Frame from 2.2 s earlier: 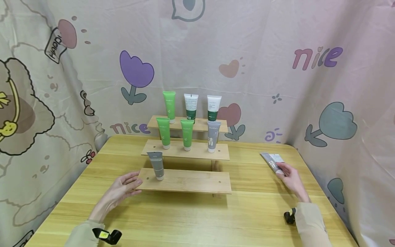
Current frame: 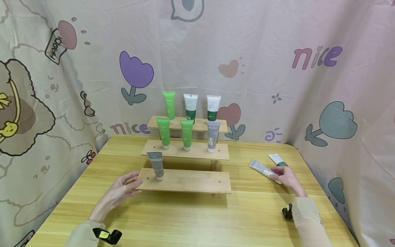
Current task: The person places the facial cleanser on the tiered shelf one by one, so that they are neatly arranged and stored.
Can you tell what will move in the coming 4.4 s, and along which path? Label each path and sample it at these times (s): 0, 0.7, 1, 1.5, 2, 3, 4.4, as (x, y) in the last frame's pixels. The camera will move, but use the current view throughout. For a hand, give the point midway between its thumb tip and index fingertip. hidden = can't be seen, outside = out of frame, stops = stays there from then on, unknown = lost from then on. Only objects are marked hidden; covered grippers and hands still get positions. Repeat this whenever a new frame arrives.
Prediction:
gray facial cleanser tube: (264, 171) (264, 170) (264, 168) (265, 164) (262, 159) (254, 154) (222, 157)
right hand: (268, 175) (267, 175) (267, 173) (267, 169) (263, 164) (252, 160) (216, 162)

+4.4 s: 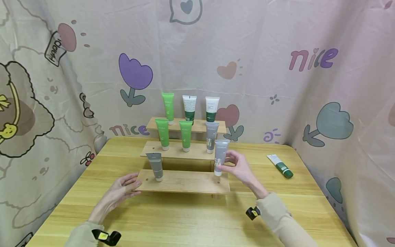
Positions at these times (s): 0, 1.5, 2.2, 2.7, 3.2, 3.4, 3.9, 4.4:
gray facial cleanser tube: (220, 157) (192, 163) (187, 163) (186, 165) (184, 166) stops
right hand: (215, 163) (188, 168) (183, 169) (181, 170) (179, 171) stops

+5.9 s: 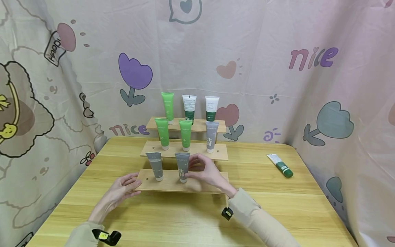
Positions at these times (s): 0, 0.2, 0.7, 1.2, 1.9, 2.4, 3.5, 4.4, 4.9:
right hand: (182, 170) (184, 168) (195, 164) (213, 159) (237, 155) (254, 155) (279, 163) (284, 168) (282, 169)

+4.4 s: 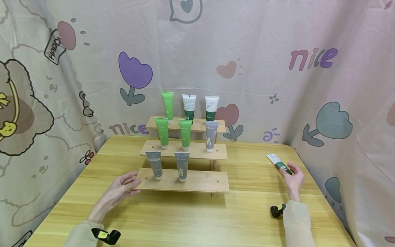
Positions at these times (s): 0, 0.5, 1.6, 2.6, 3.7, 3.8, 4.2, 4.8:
white and dark green cleanser tube: (279, 164) (279, 164) (271, 167) (271, 166) (266, 159) (266, 157) (265, 152) (257, 149)
right hand: (283, 168) (281, 169) (274, 170) (275, 170) (268, 164) (268, 162) (269, 155) (262, 153)

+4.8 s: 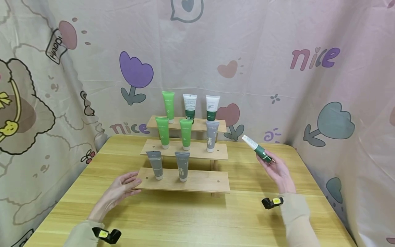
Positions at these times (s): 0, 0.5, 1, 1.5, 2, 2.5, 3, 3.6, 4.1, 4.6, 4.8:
white and dark green cleanser tube: (258, 149) (255, 148) (248, 147) (240, 149) (234, 152) (229, 155) (224, 157) (218, 162) (214, 164) (211, 165) (211, 165)
right hand: (263, 153) (259, 152) (252, 151) (238, 154) (231, 157) (223, 159) (219, 161) (213, 165) (208, 167) (205, 168) (205, 168)

